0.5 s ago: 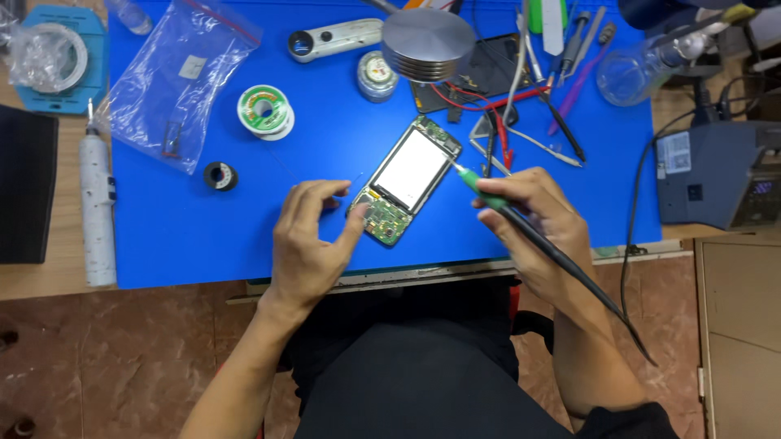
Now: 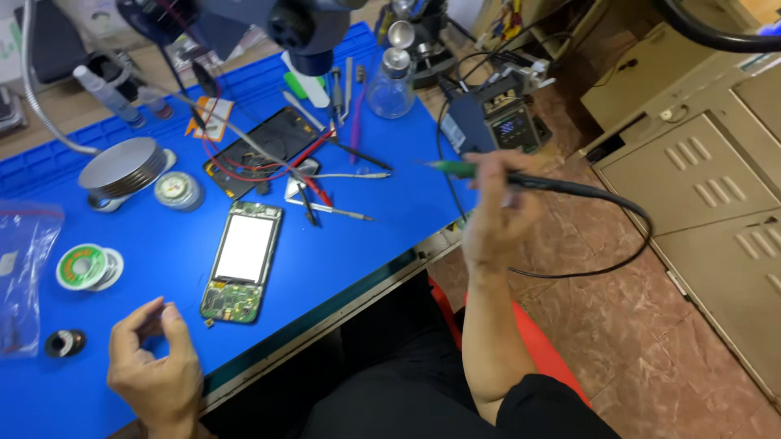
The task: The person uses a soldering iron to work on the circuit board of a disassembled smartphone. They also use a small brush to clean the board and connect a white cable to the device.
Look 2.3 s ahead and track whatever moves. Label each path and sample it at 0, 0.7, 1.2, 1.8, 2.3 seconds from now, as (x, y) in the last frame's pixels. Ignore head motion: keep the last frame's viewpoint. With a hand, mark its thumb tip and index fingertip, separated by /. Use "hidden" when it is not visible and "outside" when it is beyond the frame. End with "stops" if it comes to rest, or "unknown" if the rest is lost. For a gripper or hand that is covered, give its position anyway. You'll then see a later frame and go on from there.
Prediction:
soldering iron with green and black handle: (494, 174) (568, 93) hidden hidden hidden
left hand: (163, 306)/(158, 298) (165, 303)/(160, 294) (169, 324)/(175, 314) (192, 327)/(187, 331) (176, 311)/(177, 307)
right hand: (490, 163)/(482, 166) (564, 77)/(561, 82) (505, 156)/(510, 182) (209, 297)/(194, 292) (203, 302)/(197, 292)

